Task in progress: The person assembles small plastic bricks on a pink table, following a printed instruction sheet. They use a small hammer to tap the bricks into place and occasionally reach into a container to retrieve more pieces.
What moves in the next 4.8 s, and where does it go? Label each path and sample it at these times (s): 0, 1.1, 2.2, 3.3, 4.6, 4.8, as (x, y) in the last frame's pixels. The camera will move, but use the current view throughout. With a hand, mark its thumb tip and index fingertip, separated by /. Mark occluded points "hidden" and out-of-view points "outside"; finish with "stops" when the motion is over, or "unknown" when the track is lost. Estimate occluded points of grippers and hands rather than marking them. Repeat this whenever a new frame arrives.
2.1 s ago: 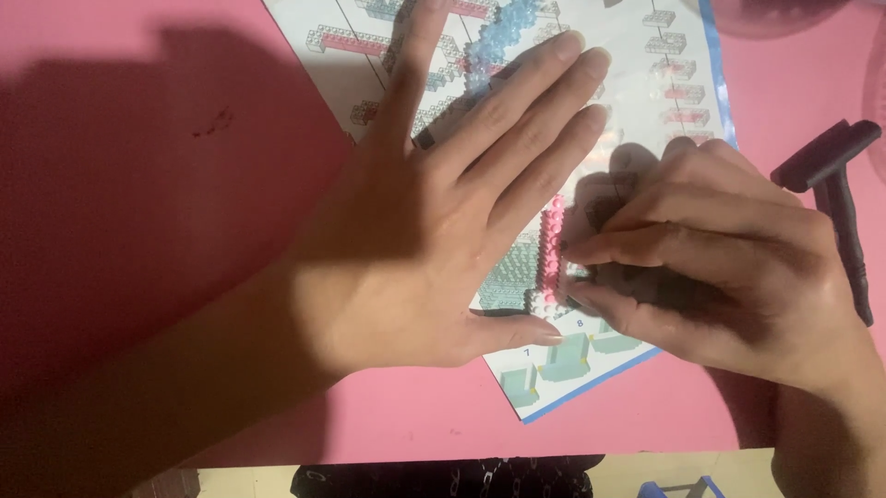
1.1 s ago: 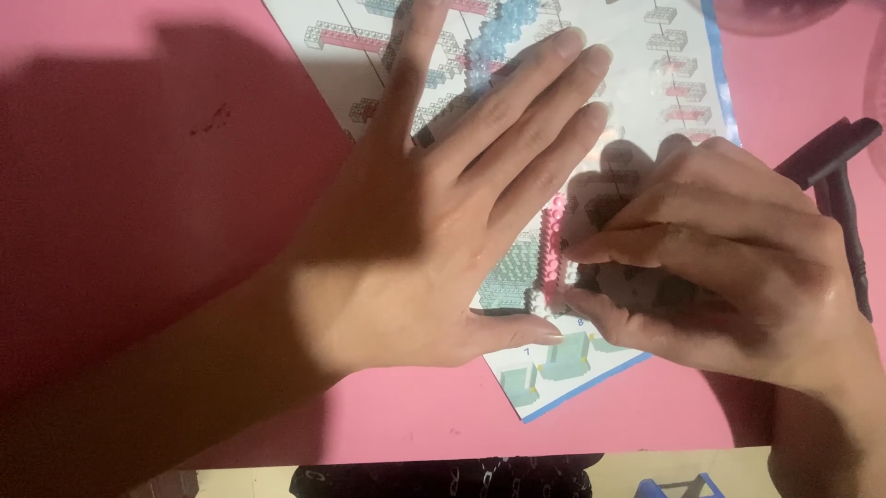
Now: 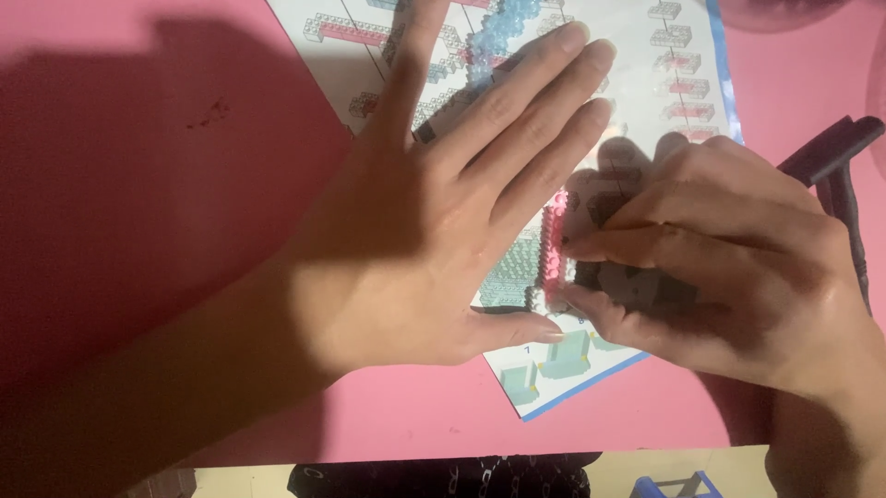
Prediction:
small black hammer: (840, 191) (840, 191) (840, 191) (840, 191) (838, 234) (769, 307)
blue, pink and white brick assembly: (555, 202) (563, 200) (605, 184) (595, 198) (608, 206) (613, 208)
left hand: (569, 334)/(613, 99) (566, 331)/(617, 105) (480, 330)/(617, 216) (523, 351)/(566, 243) (546, 294)/(646, 235) (547, 293)/(646, 239)
right hand: (556, 294)/(577, 250) (563, 298)/(589, 248) (601, 303)/(586, 268) (545, 274)/(532, 286) (843, 336)/(880, 318) (788, 413)/(759, 390)

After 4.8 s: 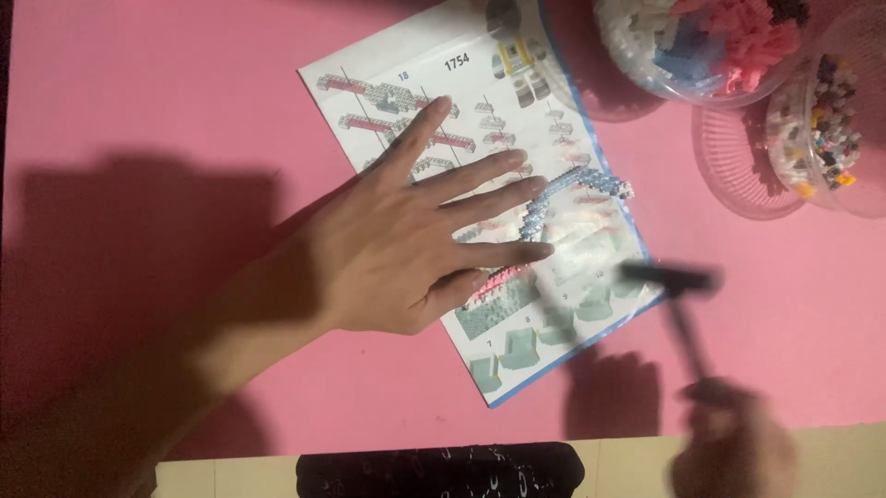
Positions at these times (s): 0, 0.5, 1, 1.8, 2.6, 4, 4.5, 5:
small black hammer: (682, 325) (539, 347) (559, 329) (578, 348) (728, 248) stops
blue, pink and white brick assembly: (533, 228) (526, 227) (525, 226) (526, 226) (536, 224) (525, 194) (506, 204) (511, 209)
small white brick: hidden hidden hidden hidden hidden (600, 248) (517, 274) (513, 267)
left hand: (497, 286)/(557, 249) (491, 286)/(551, 246) (488, 284)/(547, 244) (487, 283)/(550, 244) (507, 303)/(552, 246) (486, 237)/(504, 246) (474, 214)/(522, 158) (477, 250)/(508, 169)
right hand: (715, 415)/(690, 397) (593, 375)/(585, 384) (604, 394)/(605, 382) (603, 391)/(604, 393) (756, 318)/(774, 313) (696, 212)/(687, 197) (527, 286)/(532, 267) (527, 275)/(527, 254)

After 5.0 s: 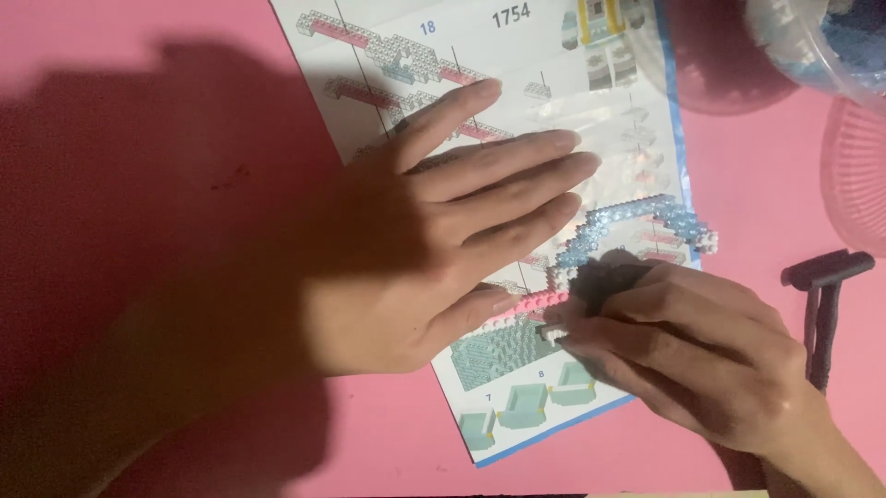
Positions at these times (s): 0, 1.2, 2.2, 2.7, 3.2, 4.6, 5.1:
blue, pink and white brick assembly: (568, 263) (580, 258) (576, 260) (576, 259) (574, 258) (585, 259) (594, 260)
small white brick: (554, 335) (522, 323) (519, 326) (519, 328) (513, 327) hidden hidden
left hand: (511, 303)/(574, 209) (542, 293)/(587, 262) (536, 292)/(583, 267) (527, 306)/(580, 267) (525, 307)/(579, 268) (532, 332)/(584, 264) (532, 328)/(589, 260)
right hand: (570, 349)/(576, 322) (529, 334)/(532, 307) (531, 342)/(537, 322) (532, 345)/(532, 322) (541, 341)/(534, 315) (519, 339)/(533, 318) (533, 334)/(549, 326)

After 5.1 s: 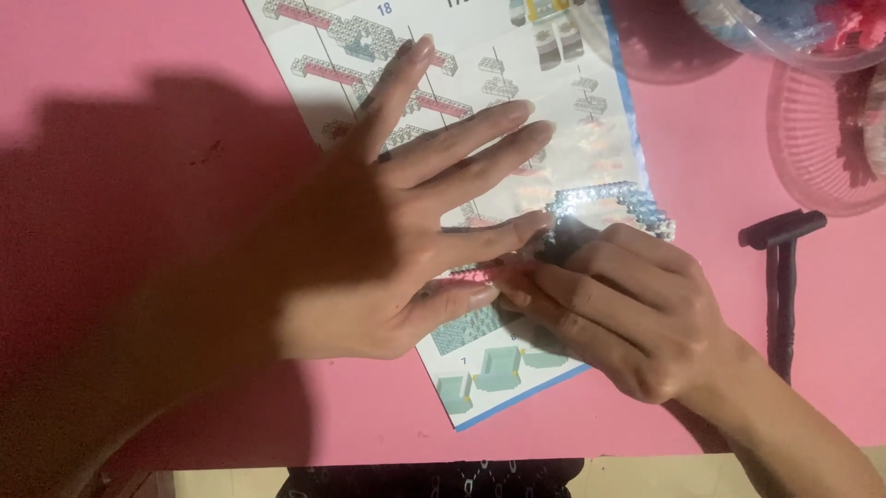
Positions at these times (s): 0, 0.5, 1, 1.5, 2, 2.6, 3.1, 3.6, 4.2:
small black hammer: (785, 284) (785, 284) (785, 284) (772, 307) (797, 344) (602, 360) (582, 340) (619, 360) (592, 345)
blue, pink and white brick assembly: (554, 224) (557, 229) (557, 223) (557, 226) (570, 239) (556, 256) (555, 248) stops
left hand: (500, 289)/(549, 224) (479, 360)/(553, 233) (483, 365)/(541, 237) (481, 380)/(575, 231) (487, 387)/(584, 252) (488, 395)/(581, 273) stops
right hand: (504, 298)/(515, 287) (502, 273)/(522, 286) (494, 306)/(514, 276) (754, 367)/(787, 358) (789, 443)/(755, 422) (626, 433)/(622, 412) (619, 416)/(603, 397) (632, 420)/(616, 394) (632, 422)/(601, 395)

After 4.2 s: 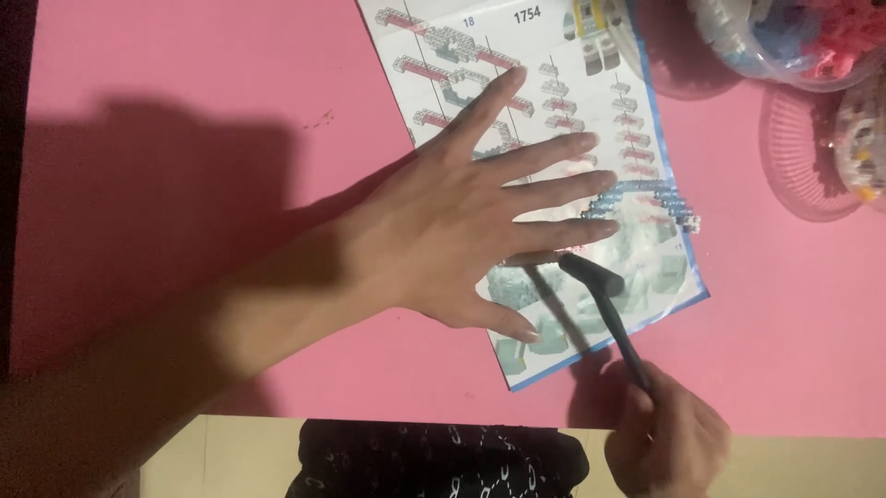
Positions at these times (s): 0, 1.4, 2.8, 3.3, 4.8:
small black hammer: (612, 318) (667, 344) (648, 324) (796, 285) (796, 283)
blue, pink and white brick assembly: (595, 212) (595, 207) (599, 206) (605, 208) (616, 210)
left hand: (529, 342)/(620, 230) (531, 345)/(619, 213) (530, 343)/(621, 216) (569, 299)/(617, 226) (566, 263)/(621, 229)
right hand: (654, 383)/(622, 364) (664, 425)/(639, 376) (669, 451)/(641, 369) (798, 354)/(784, 337) outside

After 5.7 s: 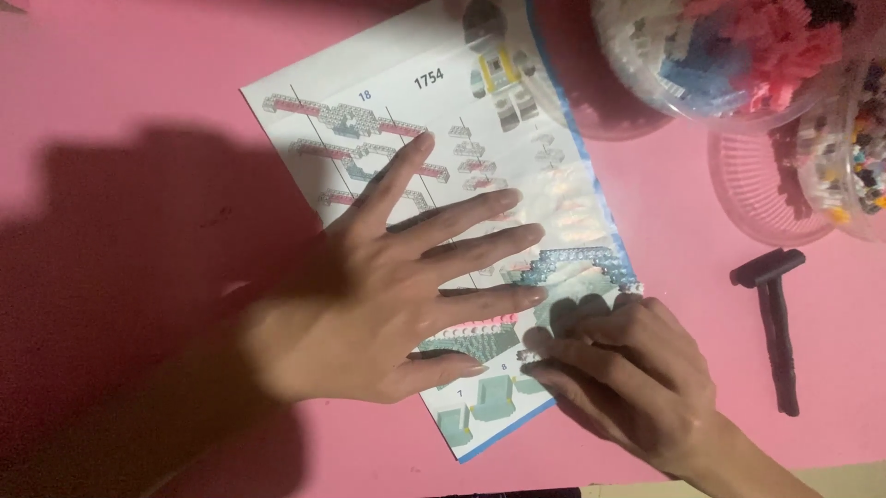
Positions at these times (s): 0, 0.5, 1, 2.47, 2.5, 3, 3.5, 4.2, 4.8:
small black hammer: (777, 318) (777, 318) (777, 318) (777, 318) (777, 318) (777, 318) (777, 318) (770, 335) (595, 371)
blue, pink and white brick assembly: (536, 278) (530, 279) (524, 278) (519, 277) (519, 277) (519, 278) (526, 281) (529, 290) (526, 293)
small white brick: (529, 357) (499, 333) (503, 332) (501, 329) (500, 329) (494, 330) hidden hidden hidden
left hand: (481, 364)/(539, 301) (483, 367)/(540, 298) (483, 367)/(540, 296) (480, 365)/(541, 301) (480, 365)/(542, 301) (479, 368)/(541, 303) (482, 370)/(539, 308) (478, 384)/(533, 304) (477, 384)/(538, 308)
right hand: (534, 369)/(547, 342) (504, 341)/(516, 330) (509, 341)/(516, 324) (511, 346)/(514, 322) (512, 347)/(514, 322) (514, 342)/(513, 321) (536, 475)/(539, 368) (782, 422)/(794, 410) (633, 480)/(631, 448)

